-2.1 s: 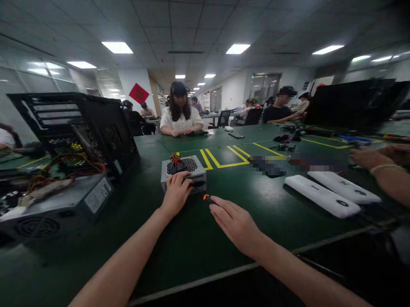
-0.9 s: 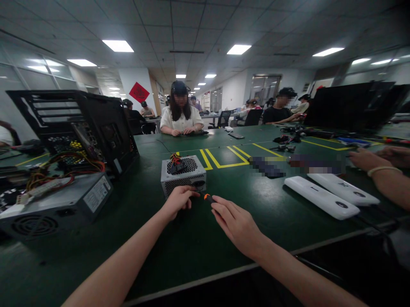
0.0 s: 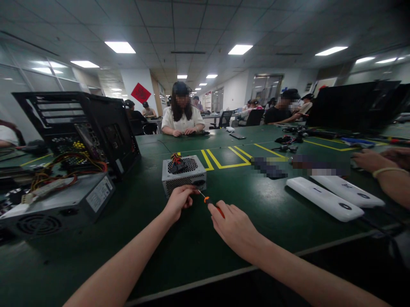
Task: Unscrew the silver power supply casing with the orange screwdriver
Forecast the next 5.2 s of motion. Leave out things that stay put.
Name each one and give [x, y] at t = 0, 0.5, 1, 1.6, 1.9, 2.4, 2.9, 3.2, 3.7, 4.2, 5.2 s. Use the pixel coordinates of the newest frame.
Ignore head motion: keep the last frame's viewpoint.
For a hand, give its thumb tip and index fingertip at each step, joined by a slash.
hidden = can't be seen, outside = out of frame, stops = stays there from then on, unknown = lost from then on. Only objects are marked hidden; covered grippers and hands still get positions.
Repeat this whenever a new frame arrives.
orange and black screwdriver: [209, 202] [207, 203] [201, 204] [203, 208] [204, 209] [204, 207] stops
left hand: [193, 190]/[197, 188] [192, 188]/[193, 173] [193, 187]/[193, 174] [193, 187]/[192, 174] [193, 188]/[193, 176] [197, 186]/[195, 172] [195, 186]/[195, 173] [192, 187]/[195, 173] [189, 186]/[194, 173] [189, 184]/[194, 173] [190, 187]/[192, 186]
right hand: [215, 216]/[209, 206] [213, 206]/[209, 207] [203, 215]/[198, 216] [205, 219]/[205, 221] [204, 221]/[202, 214] [201, 220]/[203, 215] [206, 219]/[206, 218] [208, 219]/[206, 218] [207, 216]/[203, 214] [203, 221]/[200, 214] [206, 218]/[203, 215]

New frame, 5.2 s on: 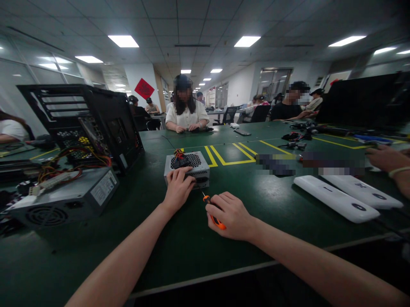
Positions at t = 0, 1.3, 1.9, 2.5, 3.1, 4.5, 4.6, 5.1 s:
orange and black screwdriver: [208, 202] [209, 202] [209, 202] [223, 195] [230, 192] [224, 211] stops
right hand: [211, 215]/[207, 211] [212, 213]/[209, 211] [211, 214]/[208, 211] [222, 202]/[221, 200] [228, 196]/[229, 195] [225, 222]/[224, 222] [225, 222]/[223, 222] [222, 225]/[222, 221]

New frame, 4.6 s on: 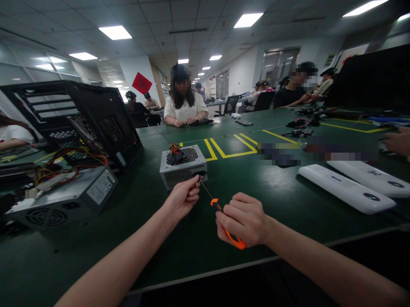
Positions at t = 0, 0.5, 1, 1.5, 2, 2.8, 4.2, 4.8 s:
orange and black screwdriver: [218, 208] [216, 207] [211, 204] [206, 201] [204, 199] stops
left hand: [198, 177]/[200, 178] [198, 178]/[200, 179] [198, 185]/[201, 182] [195, 186]/[200, 181] [195, 184]/[198, 181] [190, 181]/[188, 167] [195, 178]/[190, 163] [195, 178]/[190, 163]
right hand: [219, 220]/[218, 219] [216, 223]/[216, 219] [212, 215]/[212, 213] [206, 212]/[208, 210] [204, 210]/[205, 208] [206, 208]/[206, 208] [206, 210]/[204, 211] [205, 209]/[203, 209]

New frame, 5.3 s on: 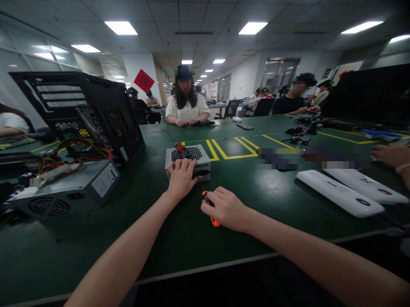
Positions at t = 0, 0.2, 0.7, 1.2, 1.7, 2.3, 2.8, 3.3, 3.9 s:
left hand: [200, 176]/[196, 161] [199, 176]/[195, 161] [196, 176]/[196, 162] [195, 175]/[195, 162] [193, 174]/[195, 161] [192, 174]/[195, 162] [192, 174]/[194, 162] [196, 182]/[201, 182] [198, 181]/[203, 180]

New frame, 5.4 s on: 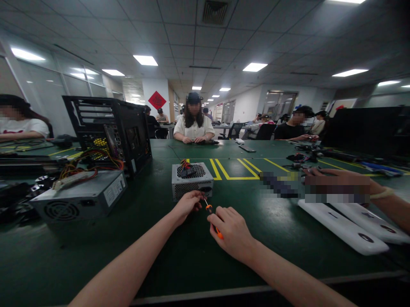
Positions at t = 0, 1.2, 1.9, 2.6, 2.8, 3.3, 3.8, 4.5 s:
left hand: [202, 198]/[206, 195] [200, 200]/[204, 193] [197, 189]/[198, 177] [196, 189]/[198, 177] [196, 189]/[198, 177] [196, 189]/[199, 177] [200, 190]/[198, 177] [198, 196]/[196, 183]
right hand: [213, 223]/[210, 222] [208, 219]/[207, 210] [208, 216]/[209, 204] [213, 216]/[209, 206] [213, 223]/[207, 206] [213, 209]/[217, 208] [215, 207]/[215, 207] [209, 224]/[200, 218]

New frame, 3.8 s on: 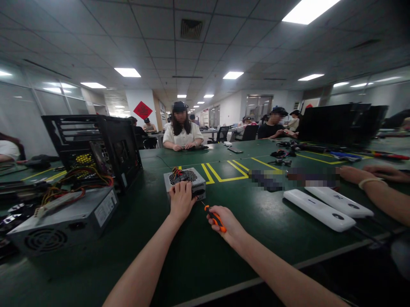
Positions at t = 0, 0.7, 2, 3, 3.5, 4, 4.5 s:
orange and black screwdriver: [210, 213] [203, 218] [197, 216] [199, 220] [200, 220] stops
right hand: [210, 209]/[210, 210] [206, 226]/[197, 223] [194, 228]/[185, 217] [197, 226]/[193, 216] [198, 229]/[196, 226] [200, 227]/[197, 220] [201, 226]/[200, 220]

